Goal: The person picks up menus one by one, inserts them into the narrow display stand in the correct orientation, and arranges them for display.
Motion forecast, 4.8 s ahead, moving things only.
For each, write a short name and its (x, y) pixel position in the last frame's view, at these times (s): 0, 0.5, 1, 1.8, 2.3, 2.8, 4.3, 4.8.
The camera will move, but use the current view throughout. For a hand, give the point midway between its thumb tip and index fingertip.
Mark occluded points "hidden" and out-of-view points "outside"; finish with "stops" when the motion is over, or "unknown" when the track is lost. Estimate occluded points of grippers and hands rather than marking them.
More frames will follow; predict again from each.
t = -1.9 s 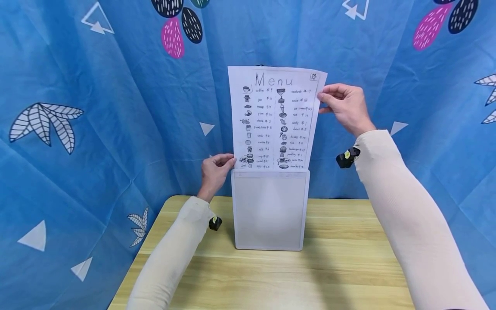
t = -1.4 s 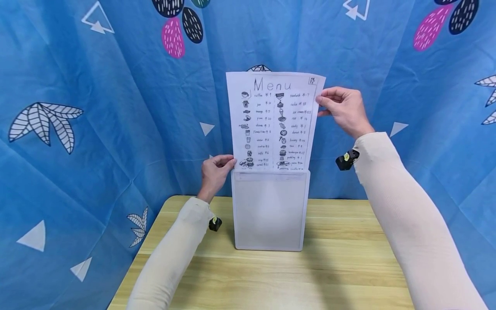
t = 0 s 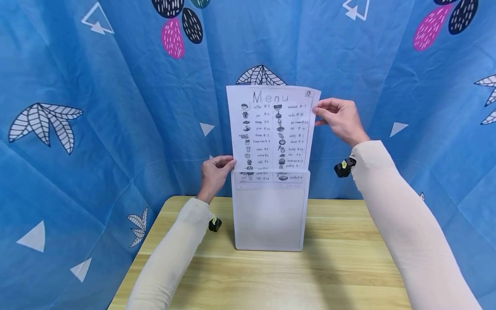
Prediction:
white paper menu sheet: (272, 139) (272, 144) (273, 148) (272, 153) (272, 157) (272, 160) stops
left hand: (231, 160) (231, 160) (231, 160) (232, 160) (232, 160) (232, 160) (228, 111) (227, 114)
right hand: (309, 108) (309, 113) (309, 118) (308, 125) (307, 129) (307, 132) (308, 112) (308, 113)

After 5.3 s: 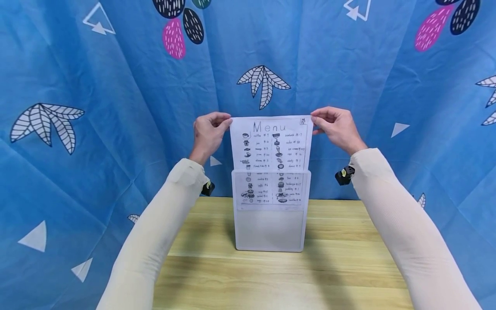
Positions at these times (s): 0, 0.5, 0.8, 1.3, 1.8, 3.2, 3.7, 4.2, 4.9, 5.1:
white paper menu sheet: (271, 164) (271, 167) (271, 169) (271, 172) (270, 175) (270, 182) (270, 183) (271, 186) (271, 190) (271, 190)
left hand: (227, 117) (227, 120) (228, 122) (228, 126) (228, 130) (230, 139) (232, 140) (233, 142) (233, 146) (233, 148)
right hand: (308, 117) (308, 120) (308, 123) (307, 126) (306, 130) (306, 139) (306, 141) (306, 144) (306, 149) (306, 150)

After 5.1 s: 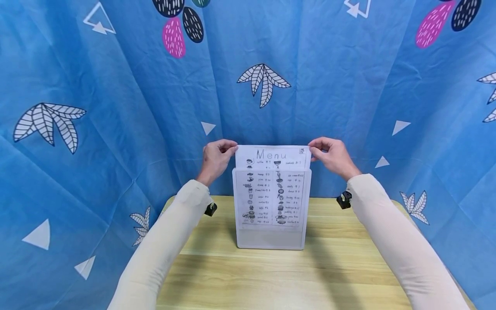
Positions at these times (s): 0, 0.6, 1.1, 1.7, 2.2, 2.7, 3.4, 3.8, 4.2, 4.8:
white paper menu sheet: (271, 189) (271, 192) (271, 195) (271, 196) (271, 198) (271, 199) (271, 201) (270, 203) stops
left hand: (234, 146) (234, 151) (234, 154) (234, 157) (234, 158) (234, 160) (234, 163) (235, 165) stops
right hand: (306, 148) (306, 153) (305, 156) (305, 158) (305, 160) (305, 162) (305, 165) (304, 166) stops

